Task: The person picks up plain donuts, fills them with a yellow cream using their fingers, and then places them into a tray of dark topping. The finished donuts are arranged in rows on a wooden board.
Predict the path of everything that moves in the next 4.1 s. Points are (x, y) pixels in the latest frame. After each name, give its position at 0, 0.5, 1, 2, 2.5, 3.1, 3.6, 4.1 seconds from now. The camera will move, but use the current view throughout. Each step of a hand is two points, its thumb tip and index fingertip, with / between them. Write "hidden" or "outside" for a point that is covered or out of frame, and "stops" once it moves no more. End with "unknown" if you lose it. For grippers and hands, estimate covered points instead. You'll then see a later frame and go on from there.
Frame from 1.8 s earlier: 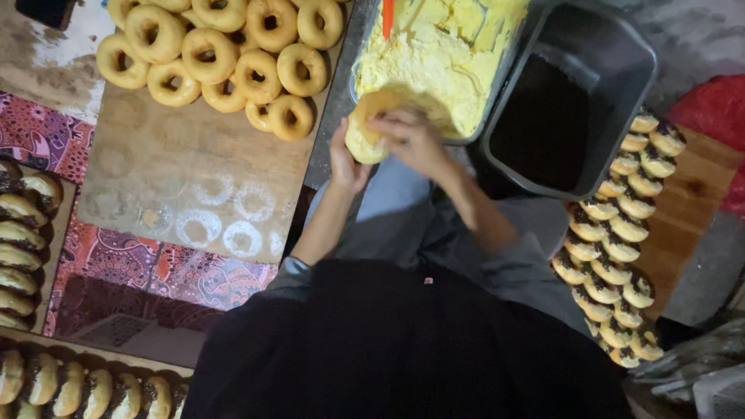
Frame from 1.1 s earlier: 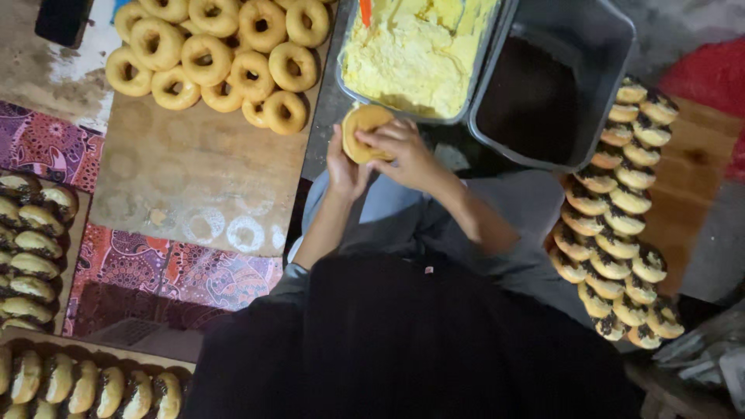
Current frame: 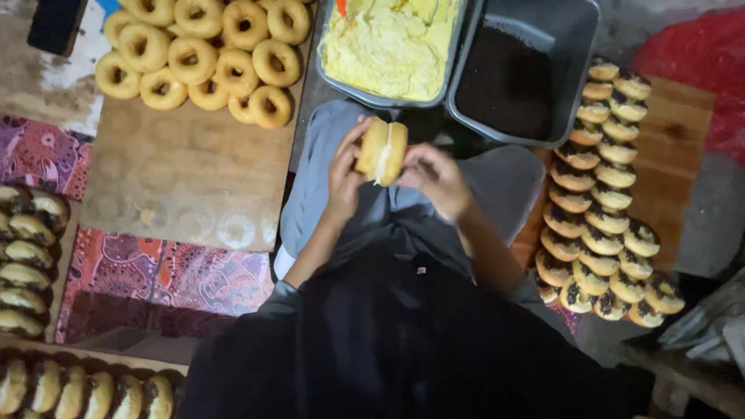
ring donut: (393, 152) (428, 150) (464, 119) (507, 110) (651, 208) (613, 215) (642, 213) (642, 213)
ring donut: (372, 149) (405, 148) (411, 145) (408, 134) (472, 149) (487, 161) (485, 177) (486, 87)
left hand: (365, 163)/(368, 148) (383, 147)/(401, 131) (374, 141)/(399, 134) (365, 131)/(388, 124) (423, 136)/(446, 136) (440, 145)/(460, 146) (444, 155)/(451, 158) (336, 129)/(349, 131)
right hand: (404, 171)/(400, 152) (415, 175)/(426, 147) (422, 152)/(443, 118) (522, 122)/(512, 104) (658, 225)/(664, 219) (630, 225)/(630, 230) (491, 176)/(475, 166) (476, 102)/(479, 89)

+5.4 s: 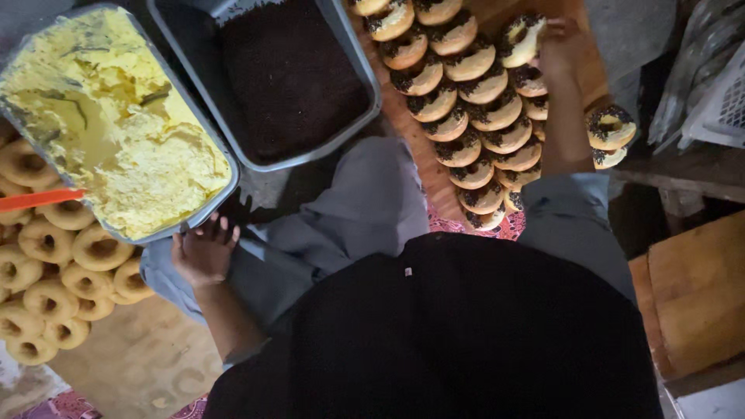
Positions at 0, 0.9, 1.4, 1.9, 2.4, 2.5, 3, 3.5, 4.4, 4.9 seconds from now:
ring donut: (134, 279) (134, 279) (134, 279) (134, 279) (134, 279) (134, 279) (141, 248) (113, 233) (180, 242) (124, 156)
ring donut: (102, 247) (102, 247) (102, 247) (102, 247) (102, 247) (102, 247) (102, 247) (81, 231) (178, 261) (148, 255)
left hand: (174, 234)/(197, 230) (174, 235)/(201, 227) (171, 236)/(197, 229) (175, 237)/(203, 230) (142, 285)/(161, 270) (120, 312)/(134, 302) (134, 255)/(117, 286) (102, 235)/(55, 242) (152, 268)/(167, 244) (116, 274)/(132, 244)
right hand: (544, 32)/(551, 21) (519, 95)/(554, 35) (531, 70)/(559, 17) (516, 64)/(552, 17) (307, 185)/(289, 167) (298, 202)/(274, 182) (246, 234)/(222, 212) (265, 222)/(250, 199) (172, 277)/(150, 261) (131, 195)/(106, 183)

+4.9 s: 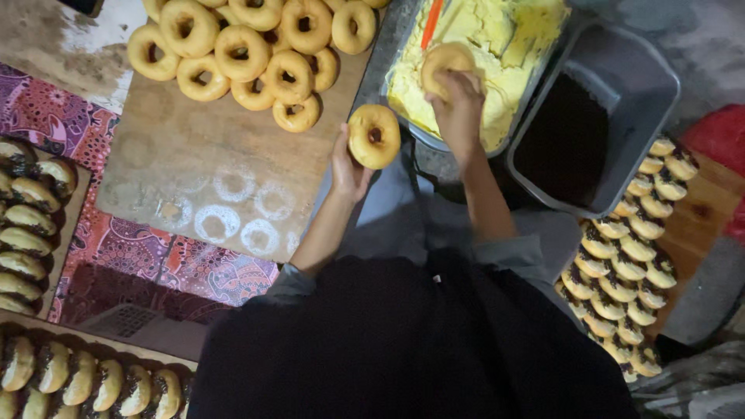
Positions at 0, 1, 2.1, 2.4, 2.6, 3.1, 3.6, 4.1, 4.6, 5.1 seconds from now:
ring donut: (448, 71) (417, 120) (463, 166) (454, 161) (481, 148) (453, 187) (451, 186) (511, 139) (534, 134) (665, 212)
ring donut: (374, 135) (386, 142) (440, 164) (425, 163) (421, 161) (412, 163) (413, 170) (386, 170) (374, 169) (352, 153)
left hand: (342, 122)/(369, 116) (358, 125)/(389, 116) (433, 177)/(438, 146) (409, 159)/(422, 137) (396, 154)/(419, 138) (383, 152)/(415, 145) (387, 153)/(418, 152) (359, 151)/(384, 150) (351, 145)/(386, 151) (328, 132)/(358, 142)
right hand: (427, 96)/(436, 76) (417, 147)/(418, 119) (468, 176)/(478, 148) (445, 177)/(475, 152) (459, 167)/(486, 143) (440, 210)/(447, 184) (444, 209)/(443, 187) (508, 159)/(519, 134) (531, 145)/(537, 131) (659, 231)/(666, 221)

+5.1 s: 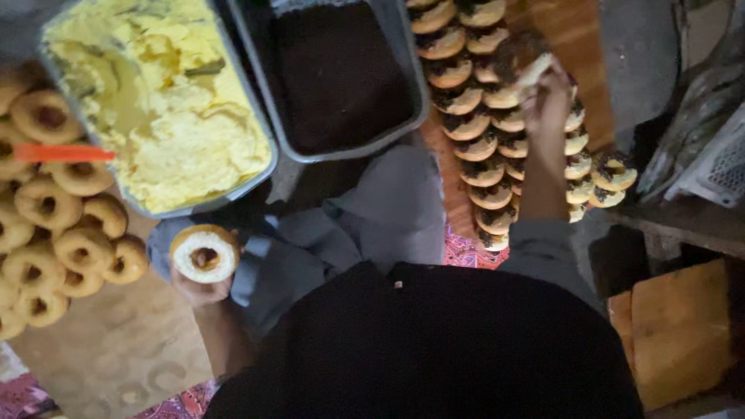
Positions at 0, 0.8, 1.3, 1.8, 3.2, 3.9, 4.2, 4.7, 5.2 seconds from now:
ring donut: (523, 61) (530, 81) stops
ring donut: (204, 255) (242, 238) (324, 92) (318, 123) (533, 40) (527, 46) stops
ring donut: (122, 260) (122, 260) (122, 260) (122, 260) (122, 260) (122, 260) (122, 260) (128, 260) (133, 247)
left hand: (170, 256)/(199, 243) (210, 231)/(239, 218) (224, 225)/(246, 217) (189, 248)/(210, 234) (194, 224)/(219, 213) (189, 226)/(215, 212) (194, 223)/(219, 212) (102, 264)/(110, 255) (124, 246)/(115, 267)
right hand: (539, 77)/(539, 61) (465, 90)/(456, 75) (348, 106)/(340, 90) (346, 107)/(337, 91) (517, 54)/(549, 23) (530, 60)/(571, 33) (407, 144)/(424, 124) (372, 155)/(372, 145) (389, 140)/(386, 135)

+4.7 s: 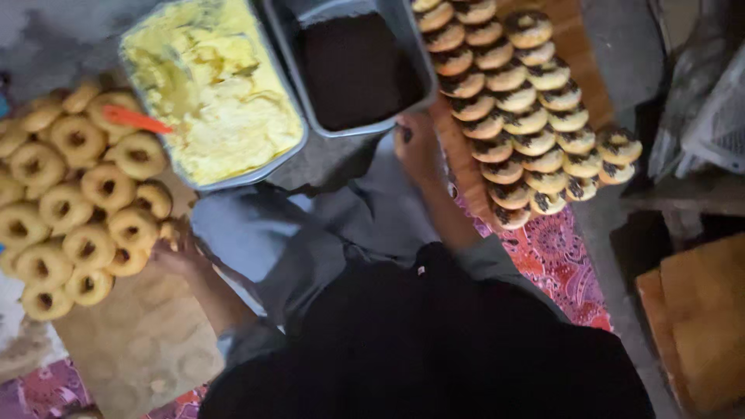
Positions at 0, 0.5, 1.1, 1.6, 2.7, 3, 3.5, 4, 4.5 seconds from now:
ring donut: (170, 236) (174, 229) (170, 212) (279, 192) (232, 134) (232, 160) (234, 178) (260, 166) (255, 151)
ring donut: (133, 229) (133, 229) (150, 200) (225, 184) (238, 186) (240, 189) (242, 191) (243, 179) (266, 188)
left hand: (148, 237)/(154, 231) (165, 228)/(155, 249) (170, 212)/(135, 233) (235, 202)/(214, 203) (209, 192)/(230, 168) (213, 194)/(234, 170) (216, 190)/(236, 169) (238, 184)/(242, 165) (239, 187)/(264, 170)
right hand: (400, 130)/(401, 121) (415, 118)/(412, 114) (419, 117)/(419, 113) (289, 188)/(283, 172) (245, 155)/(226, 148) (248, 172)/(227, 162) (255, 179)/(229, 173) (264, 184)/(257, 159) (260, 189)/(241, 169)

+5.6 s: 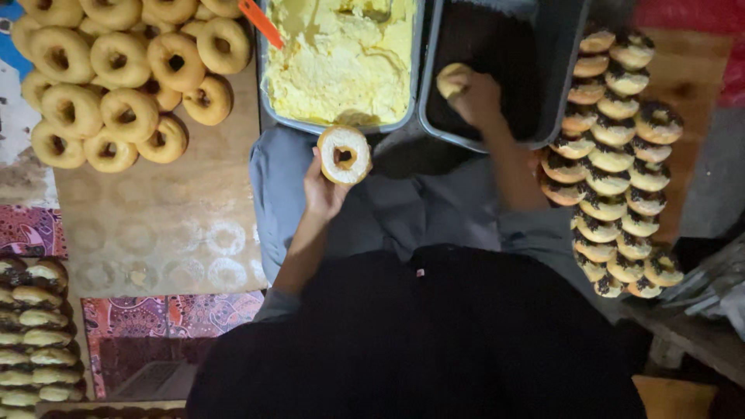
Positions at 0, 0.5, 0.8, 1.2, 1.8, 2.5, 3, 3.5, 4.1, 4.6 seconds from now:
ring donut: (454, 81) (546, 113) (672, 73) (631, 77) (653, 88) stops
ring donut: (343, 155) (377, 141) (417, 127) (412, 124) (436, 152) (459, 86) (611, 98) (643, 46) (645, 65) (640, 75)
left hand: (313, 151)/(345, 139) (350, 124)/(384, 115) (393, 109)/(424, 104) (392, 105)/(421, 102) (412, 134)/(417, 138) (268, 159)/(288, 152) (262, 150)/(289, 141) (273, 147)/(296, 131) stops
right hand: (456, 89)/(456, 75) (573, 120)/(566, 109) (708, 84)/(700, 76) (670, 66)/(681, 63) (461, 133)/(449, 131) (467, 93)/(462, 80) (635, 107)/(627, 96) (674, 44)/(688, 46) (621, 87)/(688, 56) (620, 112)/(683, 75)

